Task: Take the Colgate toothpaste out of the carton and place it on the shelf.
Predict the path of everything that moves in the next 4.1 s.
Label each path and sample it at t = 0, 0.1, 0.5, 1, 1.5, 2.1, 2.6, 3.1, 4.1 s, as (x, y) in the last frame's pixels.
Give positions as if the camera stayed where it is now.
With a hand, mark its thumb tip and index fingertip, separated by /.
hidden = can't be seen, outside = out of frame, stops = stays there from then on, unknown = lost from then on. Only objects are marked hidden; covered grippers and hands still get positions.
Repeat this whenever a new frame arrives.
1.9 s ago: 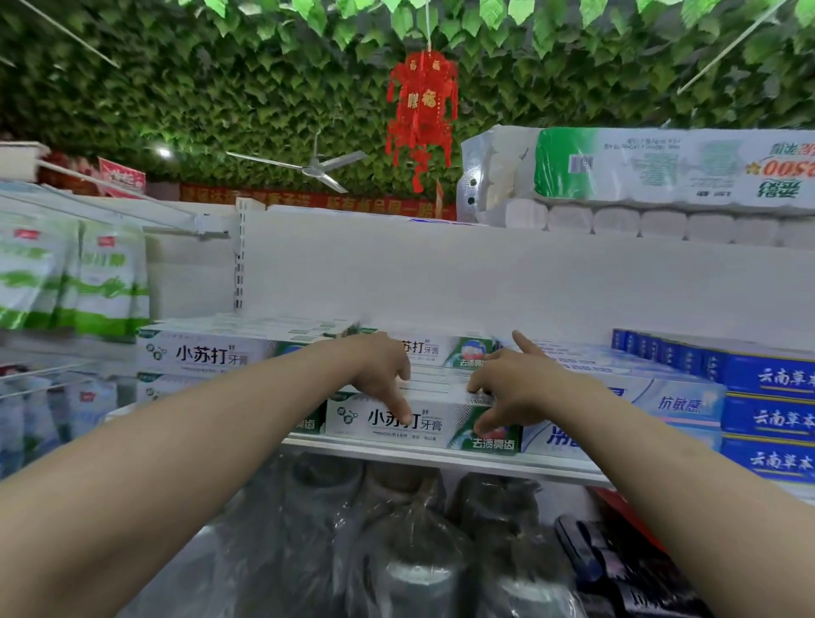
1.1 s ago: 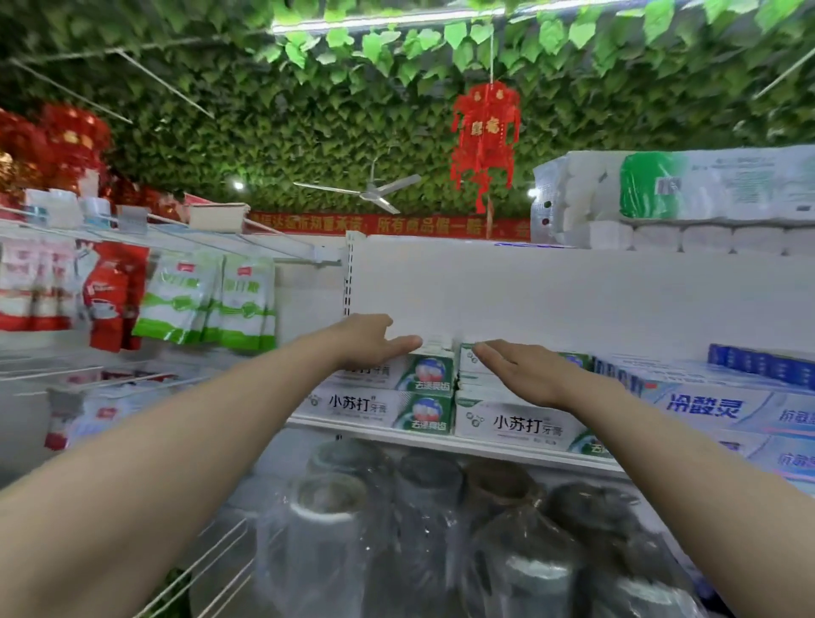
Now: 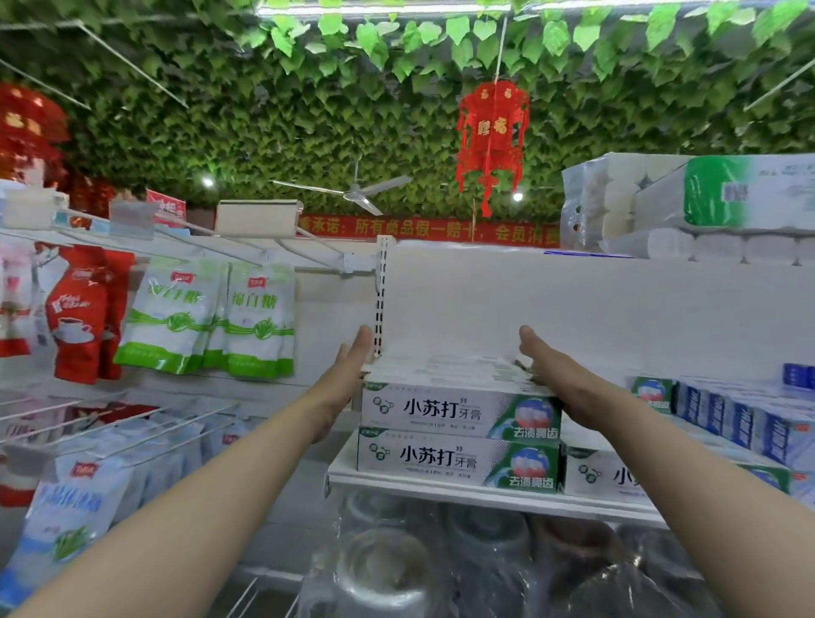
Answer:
left hand: (371, 324)/(358, 344) (356, 317)/(368, 352) (366, 322)/(407, 358) (373, 322)/(404, 367) (378, 317)/(414, 352) (381, 313)/(402, 344) (389, 320)/(408, 363) (368, 349)/(405, 376) (365, 353)/(417, 391)
right hand: (521, 324)/(517, 343) (530, 315)/(528, 337) (520, 331)/(509, 357) (518, 326)/(510, 358) (529, 320)/(524, 348) (533, 317)/(530, 354) (524, 318)/(526, 355) (493, 312)/(487, 343) (487, 311)/(501, 347)

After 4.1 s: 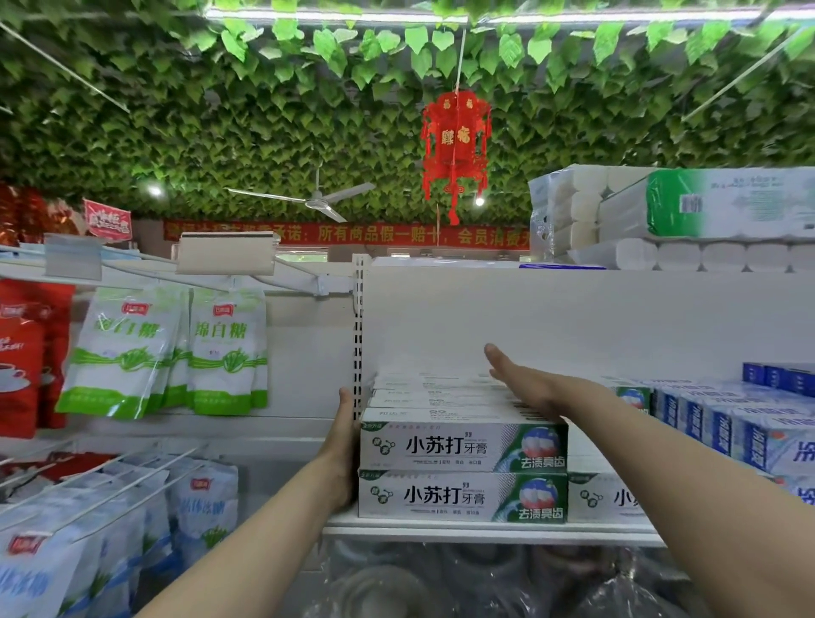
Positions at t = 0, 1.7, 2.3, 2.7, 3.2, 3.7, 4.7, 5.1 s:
left hand: (351, 386)/(407, 420) (369, 363)/(393, 390) (347, 362)/(388, 390) (491, 388)/(457, 340) (443, 500)/(467, 390) (443, 497)/(465, 391) outside outside
right hand: (479, 338)/(489, 368) (453, 360)/(465, 371) (457, 356)/(467, 371) (475, 439)/(477, 381) (506, 501)/(487, 397) (503, 497)/(489, 398) outside outside

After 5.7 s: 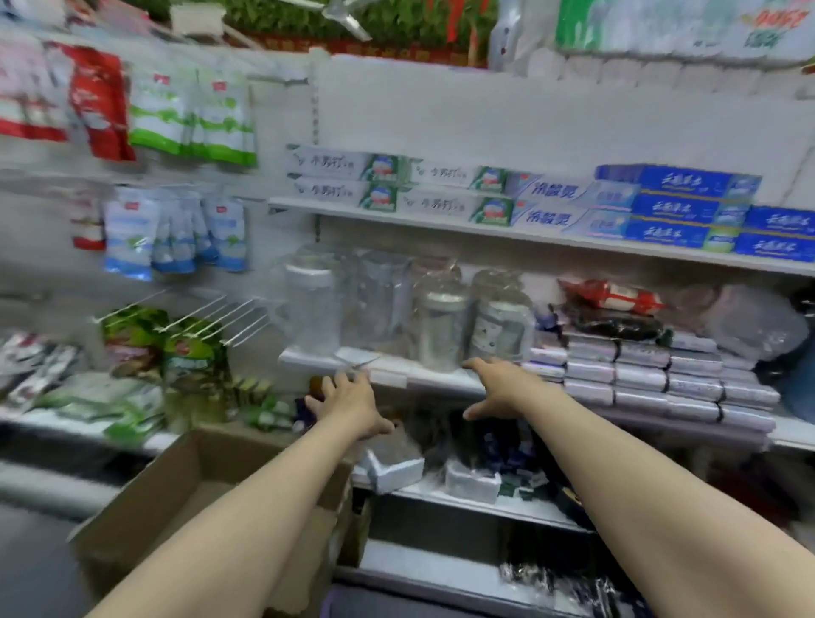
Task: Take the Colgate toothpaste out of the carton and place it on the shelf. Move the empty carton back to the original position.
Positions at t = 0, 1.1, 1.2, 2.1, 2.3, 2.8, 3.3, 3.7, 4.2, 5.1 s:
open brown cardboard carton: (210, 520) (224, 491) (229, 492) (233, 514) (202, 532) outside outside outside outside outside
left hand: (396, 422)/(362, 375) (200, 529)/(165, 590) (205, 529)/(165, 573) (171, 592)/outside outside outside outside outside outside outside
right hand: (463, 419)/(464, 362) (268, 453)/(276, 431) (267, 449)/(278, 431) (252, 456)/(266, 461) (220, 469)/(235, 467) outside/(35, 544) outside outside outside outside

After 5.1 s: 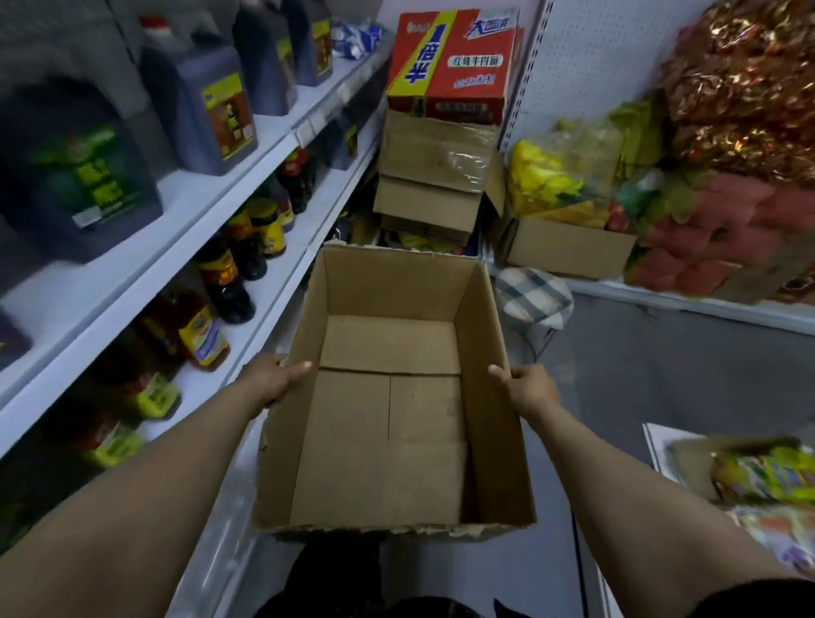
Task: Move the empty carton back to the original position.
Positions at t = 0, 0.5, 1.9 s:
open brown cardboard carton: (395, 398) (418, 252) (416, 230)
left hand: (313, 362)/(296, 369) (368, 225)/(352, 231) (380, 212)/(370, 221)
right hand: (489, 366)/(496, 390) (480, 240)/(486, 260) (463, 225)/(466, 237)

